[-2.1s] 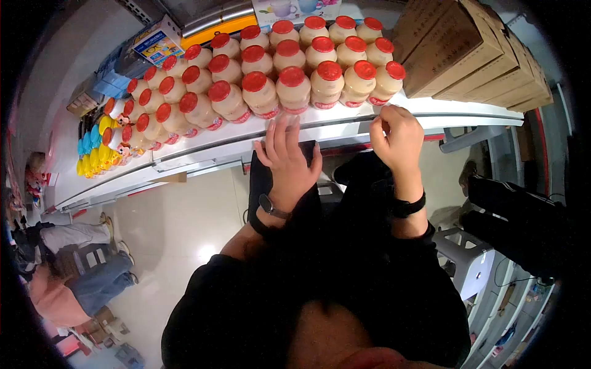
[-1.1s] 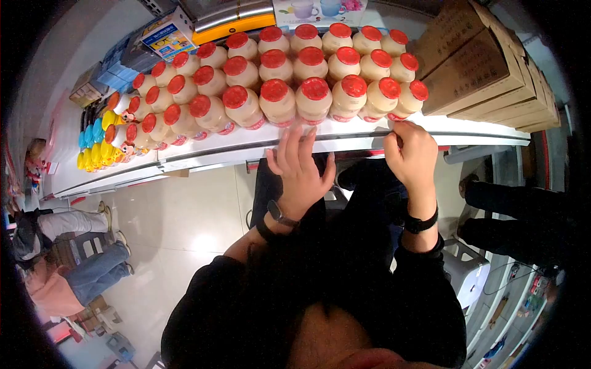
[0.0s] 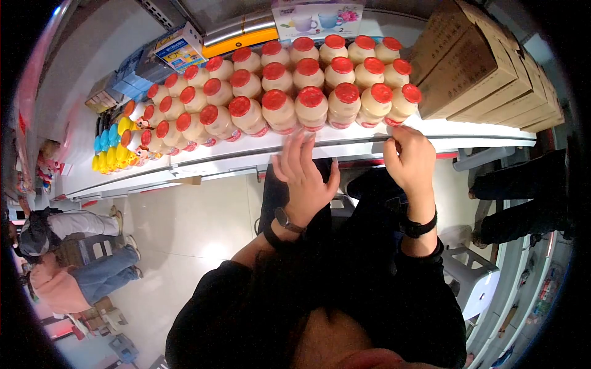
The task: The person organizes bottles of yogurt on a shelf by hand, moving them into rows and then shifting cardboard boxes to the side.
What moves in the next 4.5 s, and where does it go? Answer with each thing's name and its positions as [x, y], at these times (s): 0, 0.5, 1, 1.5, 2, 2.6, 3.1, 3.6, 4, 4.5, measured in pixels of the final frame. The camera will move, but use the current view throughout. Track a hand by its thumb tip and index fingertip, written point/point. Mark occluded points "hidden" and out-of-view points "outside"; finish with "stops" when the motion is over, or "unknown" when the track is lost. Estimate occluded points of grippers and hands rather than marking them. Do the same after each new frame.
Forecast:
left hand: [334, 164]/[307, 137] [332, 163]/[317, 139] [326, 163]/[313, 143] [324, 164]/[313, 144] [325, 163]/[312, 144] [324, 163]/[313, 143] [319, 170]/[308, 150] stops
right hand: [390, 141]/[395, 144] [389, 142]/[394, 141] [387, 141]/[395, 148] [379, 136]/[397, 152] [379, 139]/[400, 152] [391, 157]/[398, 163] [410, 152]/[423, 139] [472, 126]/[509, 120] [472, 80]/[509, 63] [464, 91]/[515, 86]

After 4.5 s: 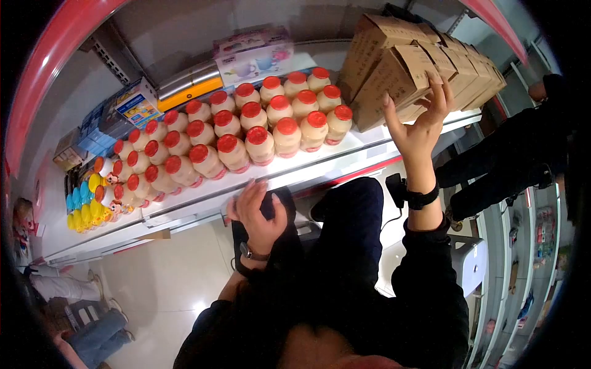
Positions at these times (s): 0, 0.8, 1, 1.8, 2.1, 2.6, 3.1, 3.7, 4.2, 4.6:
tall brown cardboard box: [392, 85] [373, 81] [371, 80] [375, 79] [381, 81] stops
tall brown cardboard box: [363, 53] [363, 53] [363, 53] [363, 53] [363, 53] [364, 42] [362, 43] [350, 45] stops
left hand: [273, 199]/[263, 184] [284, 203]/[270, 186] [288, 211]/[267, 190] [288, 214]/[269, 198] [287, 213]/[269, 197] [287, 207]/[268, 196] [286, 206]/[269, 196] [282, 201]/[270, 195] stops
right hand: [387, 97]/[432, 75] [372, 86]/[412, 59] [368, 86]/[409, 57] [373, 94]/[413, 57] [427, 68]/[441, 41] [408, 51]/[375, 10] [405, 48]/[370, 6] [399, 51]/[361, 8] stops

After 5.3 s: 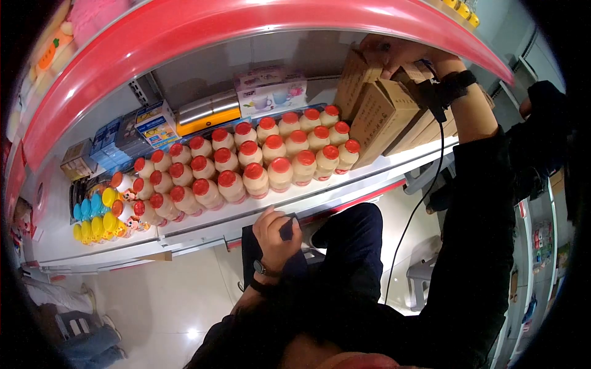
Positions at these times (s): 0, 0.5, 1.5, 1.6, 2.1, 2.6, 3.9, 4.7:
tall brown cardboard box: [354, 81] [357, 83] [357, 86] [358, 86] [357, 87] [357, 93] [356, 88] [356, 88]
tall brown cardboard box: [411, 131] [411, 131] [411, 131] [411, 131] [411, 131] [411, 131] [419, 120] [409, 122]
right hand: [396, 89]/[369, 52] [392, 89]/[365, 53] [387, 83]/[362, 50] [387, 82]/[362, 49] [388, 84]/[363, 55] [382, 69]/[373, 60] [442, 122]/[432, 86] [429, 114]/[416, 86]

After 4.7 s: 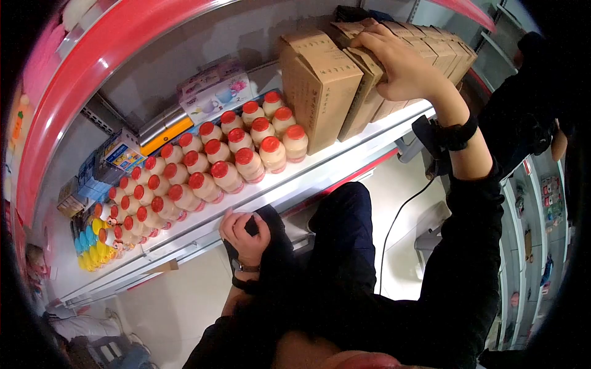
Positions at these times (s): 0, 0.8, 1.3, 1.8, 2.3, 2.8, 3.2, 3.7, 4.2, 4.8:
tall brown cardboard box: [388, 107] [388, 107] [388, 107] [388, 107] [388, 107] [388, 107] [388, 107] [388, 107] [398, 75] [396, 75]
right hand: [382, 76]/[355, 46] [379, 75]/[350, 43] [379, 37]/[353, 11] [376, 45]/[337, 16] [365, 46]/[330, 18] [358, 49]/[329, 26] [350, 35]/[332, 18] [417, 87]/[435, 59] [400, 78]/[415, 58] [390, 90]/[409, 55]

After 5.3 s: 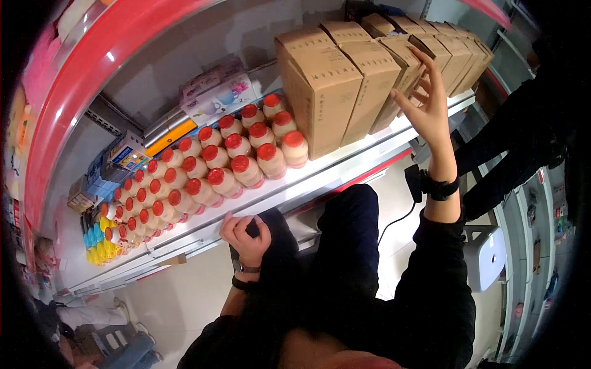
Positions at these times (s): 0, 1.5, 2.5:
left hand: [255, 220]/[247, 217] [256, 221]/[247, 219] [361, 106]/[315, 20]
right hand: [394, 91]/[413, 50] [375, 33]/[375, 19] [370, 25]/[382, 19]

